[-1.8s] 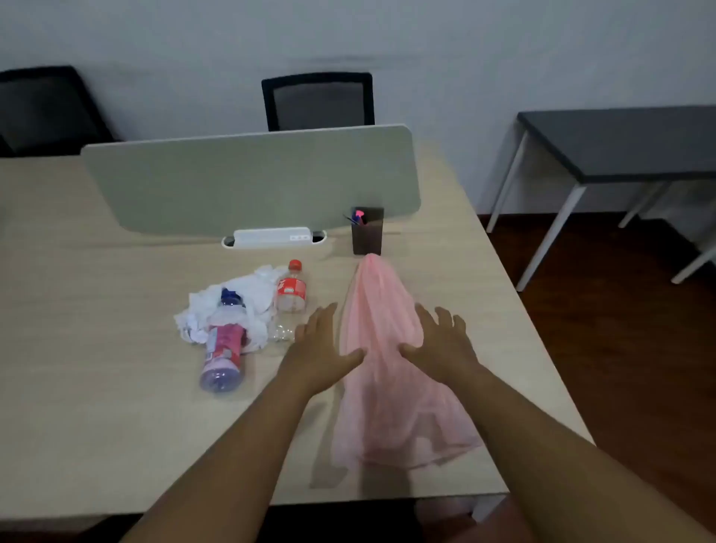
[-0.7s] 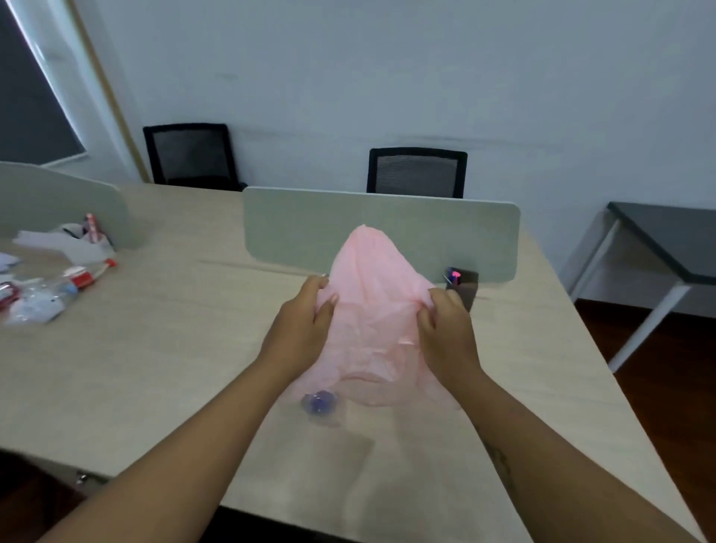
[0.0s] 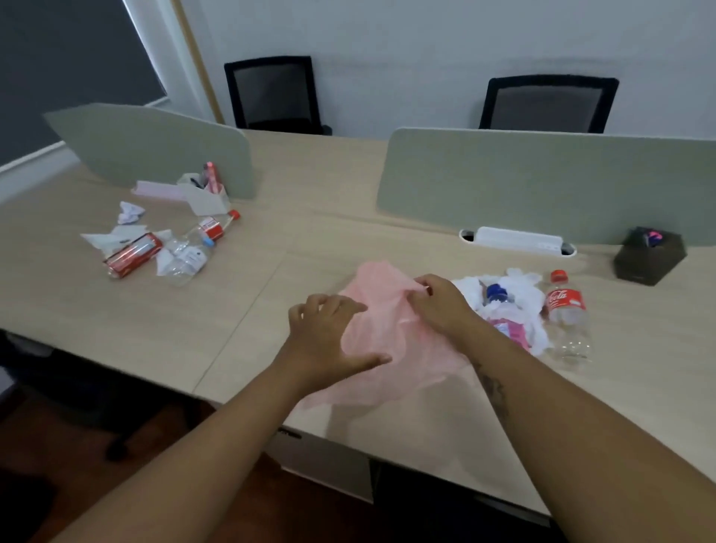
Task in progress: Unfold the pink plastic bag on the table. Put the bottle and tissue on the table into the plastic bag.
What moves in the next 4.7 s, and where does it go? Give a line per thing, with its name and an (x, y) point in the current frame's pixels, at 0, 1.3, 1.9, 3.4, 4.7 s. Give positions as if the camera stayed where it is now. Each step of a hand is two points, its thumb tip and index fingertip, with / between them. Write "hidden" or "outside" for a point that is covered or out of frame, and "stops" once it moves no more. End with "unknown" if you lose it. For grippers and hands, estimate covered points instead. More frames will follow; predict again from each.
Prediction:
pink plastic bag: (386, 336) (267, 233) (259, 228) (263, 202) (359, 237)
left hand: (386, 356)/(364, 307) (257, 179)/(255, 182) (267, 161)/(263, 132) (209, 113)/(214, 122) (383, 238)/(378, 249)
right hand: (412, 291)/(408, 287) (354, 230)/(354, 227) (367, 189)/(363, 188) (352, 185)/(354, 184) (487, 329)/(515, 305)

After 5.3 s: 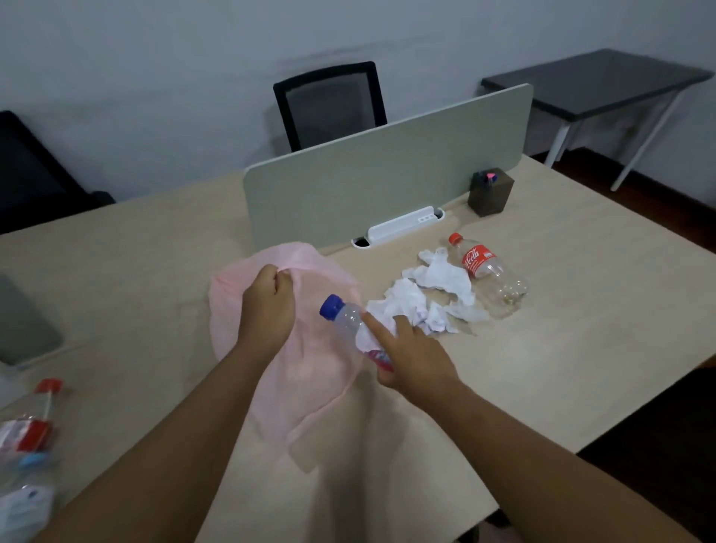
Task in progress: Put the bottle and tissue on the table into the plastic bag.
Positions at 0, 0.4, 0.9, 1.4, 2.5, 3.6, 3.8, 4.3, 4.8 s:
pink plastic bag: (291, 341) (266, 360) (266, 362) (307, 338) (291, 329) (304, 323) (318, 317) (319, 311) (286, 323)
pink-label bottle with dark blue cap: (364, 336) (280, 376) (316, 390) stops
large Coca-Cola bottle: (487, 271) (487, 271) (487, 271) (487, 271) (487, 271) (487, 271) (487, 271) (406, 273) (304, 317)
large wad of white tissues: (425, 297) (425, 297) (425, 297) (425, 297) (346, 313) (330, 349) stops
left hand: (279, 272)/(280, 294) (198, 324)/(211, 337) (225, 319)/(236, 333) (307, 276)/(313, 294) (295, 260)/(296, 278) (328, 242)/(325, 259) (339, 235)/(337, 251) (335, 228)/(335, 244) (284, 222)/(292, 241)
right hand: (376, 360)/(366, 310) (270, 376)/(256, 336) (300, 379)/(305, 331) (406, 327)/(424, 283) (354, 330)/(360, 322) (433, 292)/(452, 249) (465, 283)/(484, 240) (418, 297)/(413, 251) (314, 335)/(304, 280)

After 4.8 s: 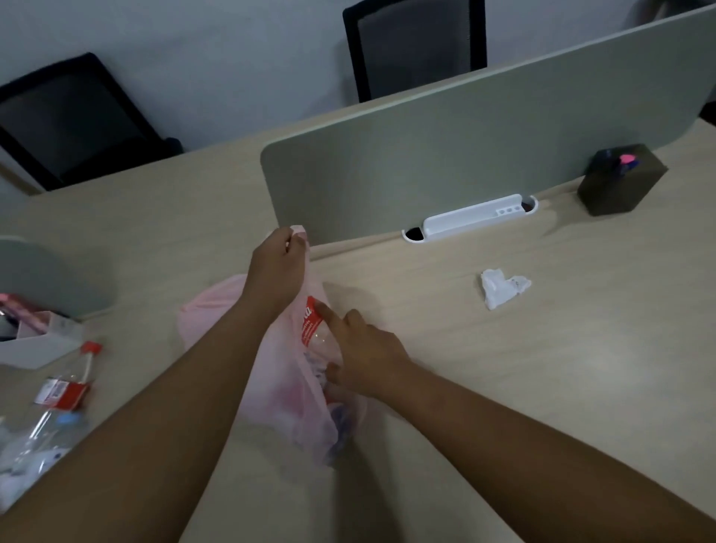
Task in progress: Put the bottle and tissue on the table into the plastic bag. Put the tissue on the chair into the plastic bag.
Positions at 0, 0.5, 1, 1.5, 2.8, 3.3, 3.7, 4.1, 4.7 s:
pink plastic bag: (280, 358) (262, 349) (257, 364) (283, 357) (271, 356) (361, 271) (447, 312) (420, 300) (450, 311)
large Coca-Cola bottle: (319, 334) (322, 350) (287, 350) (307, 331) (307, 331) (307, 331) hidden hidden hidden
left hand: (295, 226)/(302, 252) (200, 227)/(213, 250) (221, 252)/(232, 278) (306, 240)/(310, 260) (162, 279)/(171, 307) (216, 169)/(227, 198) (451, 272)/(431, 294) (499, 384)/(491, 345) (501, 419)/(493, 392)
right hand: (320, 367)/(318, 298) (347, 373)/(325, 322) (288, 368)/(282, 330) (440, 299)/(454, 261) (372, 303)/(371, 314) (511, 221)/(507, 233) (668, 399)/(693, 361) outside outside

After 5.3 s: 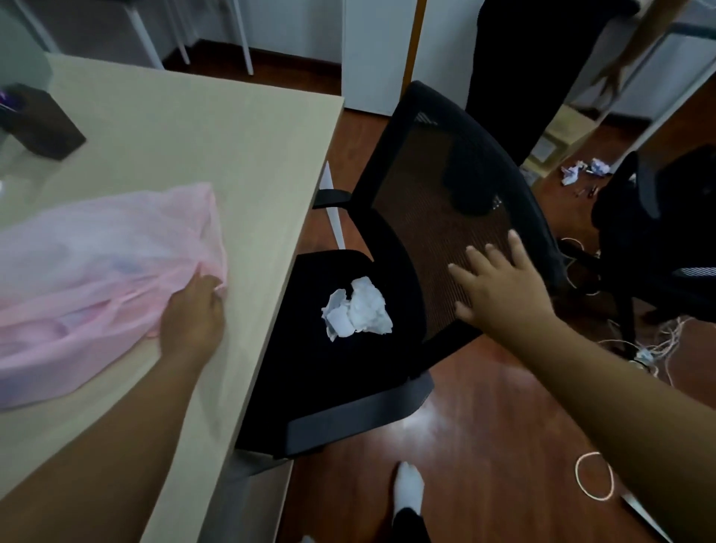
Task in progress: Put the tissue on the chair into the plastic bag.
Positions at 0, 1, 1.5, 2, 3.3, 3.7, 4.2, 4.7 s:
pink plastic bag: (101, 286) (121, 257) (121, 257) (121, 257) (85, 267) (80, 262) (95, 278) (123, 277)
black mesh office chair: (397, 291) (375, 244) stops
crumpled white tissue: (357, 310) (357, 310) (376, 297) (375, 287) (142, 231) (126, 273) stops
left hand: (213, 293)/(214, 293) (276, 264)/(243, 238) (276, 264)/(243, 239) (272, 265)/(242, 242) outside outside outside/(11, 214) (128, 210)/(128, 228)
right hand: (456, 304)/(455, 264) (358, 325)/(361, 287) (353, 322)/(362, 306) (382, 292)/(380, 293) (167, 249)/(152, 235) (65, 324)/outside (191, 240)/(178, 210) (456, 219)/(436, 182)

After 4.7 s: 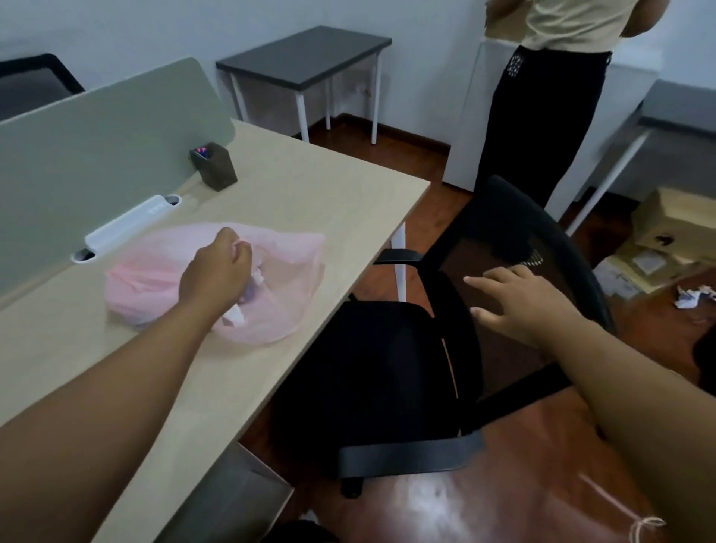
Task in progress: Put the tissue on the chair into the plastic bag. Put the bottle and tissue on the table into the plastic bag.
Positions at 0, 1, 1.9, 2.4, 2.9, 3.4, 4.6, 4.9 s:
pink plastic bag: (224, 280) (249, 286) (212, 288) (86, 332) outside outside outside outside
black mesh office chair: (447, 347) (440, 340) (358, 306) hidden hidden hidden hidden hidden
left hand: (240, 242)/(237, 252) (226, 268)/(216, 285) (81, 241)/(79, 260) outside outside outside outside outside
right hand: (471, 306)/(465, 272) (458, 393)/(476, 402) (264, 298)/(277, 266) (139, 265)/(136, 264) outside outside outside outside

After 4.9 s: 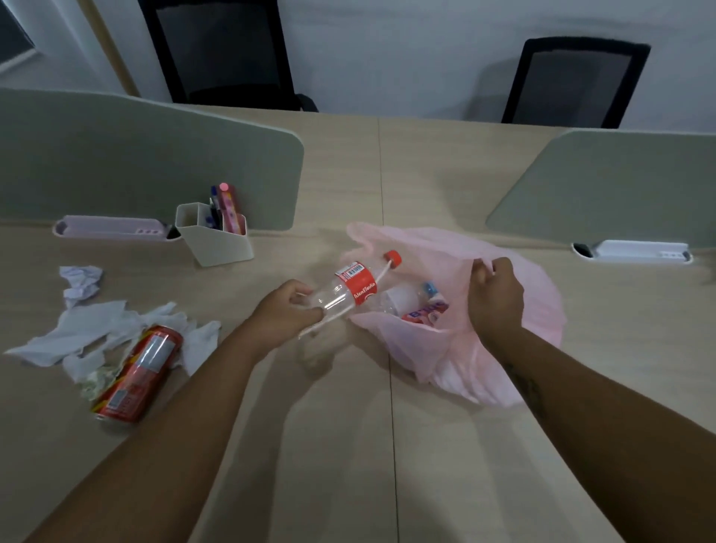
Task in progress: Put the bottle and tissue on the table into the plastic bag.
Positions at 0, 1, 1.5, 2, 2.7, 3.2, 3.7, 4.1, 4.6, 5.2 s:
pink plastic bag: (459, 313) (441, 310) (447, 307) (465, 311) (465, 325) (407, 346) (337, 341) (336, 345) (329, 343) (345, 345)
small Coca-Cola bottle with straw: (349, 289) (314, 295) (299, 297) (299, 297) (299, 297) (299, 297) (299, 297) (299, 297) (299, 297) hidden
red soda can: (140, 373) (157, 350) (328, 290) (429, 302) (336, 336) stops
bunch of white tissue scraps: (145, 341) (145, 341) (145, 341) (145, 341) (145, 341) (145, 341) (145, 341) (145, 341) (151, 346) (313, 304)
left hand: (325, 310)/(315, 291) (176, 357)/(122, 340) (333, 307)/(315, 273) (438, 297)/(428, 254) (375, 314)/(367, 317) (259, 379)/(262, 386) (173, 375)/(150, 366) (211, 352)/(147, 318) (145, 351)/(146, 344) (314, 323)/(306, 305)
right hand: (486, 260)/(483, 275) (426, 288)/(429, 282) (474, 276)/(474, 279) (512, 281)/(511, 282) (540, 306)/(533, 309) (457, 297)/(448, 300) (369, 274)/(368, 283) (378, 274)/(381, 292) (362, 276)/(365, 289) (402, 262)/(398, 276)

